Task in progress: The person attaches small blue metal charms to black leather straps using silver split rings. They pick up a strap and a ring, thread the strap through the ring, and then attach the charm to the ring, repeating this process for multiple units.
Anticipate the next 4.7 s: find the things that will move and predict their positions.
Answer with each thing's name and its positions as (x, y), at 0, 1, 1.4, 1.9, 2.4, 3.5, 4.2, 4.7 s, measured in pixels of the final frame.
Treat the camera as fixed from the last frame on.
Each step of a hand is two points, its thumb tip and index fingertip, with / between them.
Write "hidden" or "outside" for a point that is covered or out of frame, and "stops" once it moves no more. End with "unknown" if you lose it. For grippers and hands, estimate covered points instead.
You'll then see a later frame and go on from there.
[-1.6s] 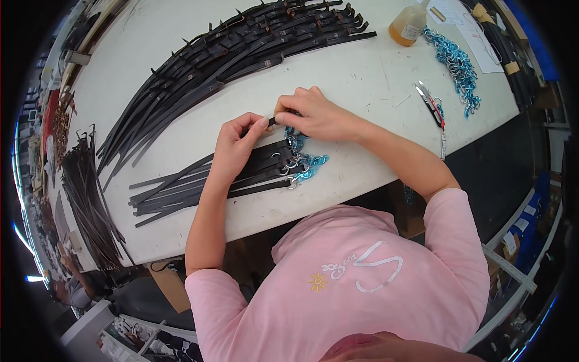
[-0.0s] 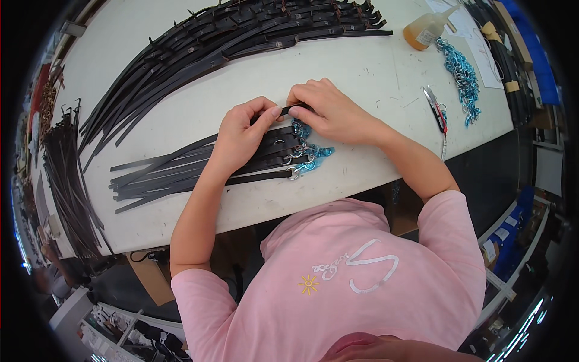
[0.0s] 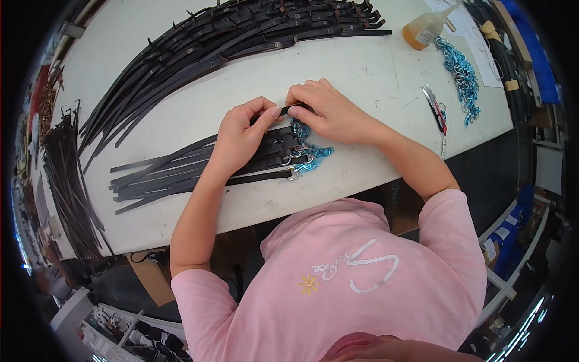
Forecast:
black leather strap with blue clasp: (210, 139) (207, 141) (205, 140) (209, 134) (206, 135) (208, 118) stops
left hand: (277, 109)/(277, 117) (282, 114)/(281, 119) (277, 111)/(276, 119) (280, 106)/(279, 111) (280, 112)/(278, 116) (277, 106)/(279, 89) (281, 104)/(281, 92) (281, 110)/(284, 96)
right hand: (293, 113)/(295, 110) (295, 117)/(299, 119) (290, 116)/(294, 116) (295, 111)/(295, 109) (296, 106)/(299, 106) (302, 96)/(302, 97) (303, 93)/(304, 94) (305, 96)/(309, 101)

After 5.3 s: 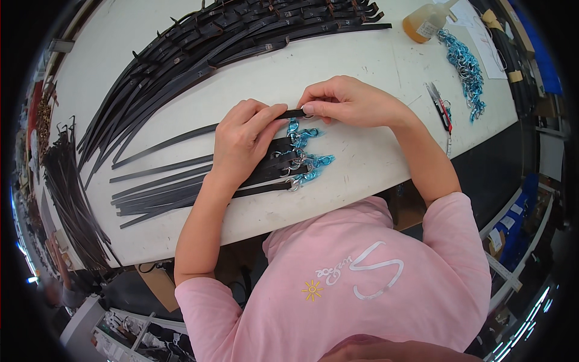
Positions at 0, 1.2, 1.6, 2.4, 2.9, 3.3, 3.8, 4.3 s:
black leather strap with blue clasp: (207, 129) (204, 142) (201, 140) (195, 158) stops
black leather strap: hidden hidden hidden hidden (145, 91) (229, 141) (201, 151) (189, 142)
blue metal clasp with silver ring: hidden hidden hidden hidden hidden hidden (474, 97) (273, 92)
left hand: (282, 122)/(282, 108) (288, 127)/(283, 118) (279, 121)/(272, 112) (207, 104)/(208, 99) (158, 80)/(158, 65) (267, 124)/(271, 113) (267, 124)/(271, 109) (254, 96)/(265, 105)
right hand: (306, 111)/(304, 115) (291, 118)/(302, 122) (298, 111)/(295, 110) (296, 108)/(289, 109) (423, 60)/(414, 57) (471, 100)/(469, 89) (472, 100)/(472, 95) (295, 91)/(294, 83)

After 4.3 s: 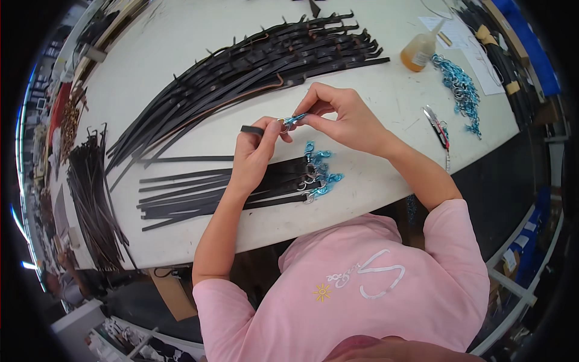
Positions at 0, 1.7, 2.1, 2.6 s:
blue metal clasp with silver ring: (292, 120) (306, 131) (306, 133) (290, 128)
left hand: (277, 124)/(285, 132) (288, 142)/(288, 130) (294, 147)/(293, 129) (280, 138)/(275, 123)
right hand: (309, 120)/(308, 114) (304, 134)/(304, 135) (302, 140)/(302, 140) (377, 128)/(361, 121)

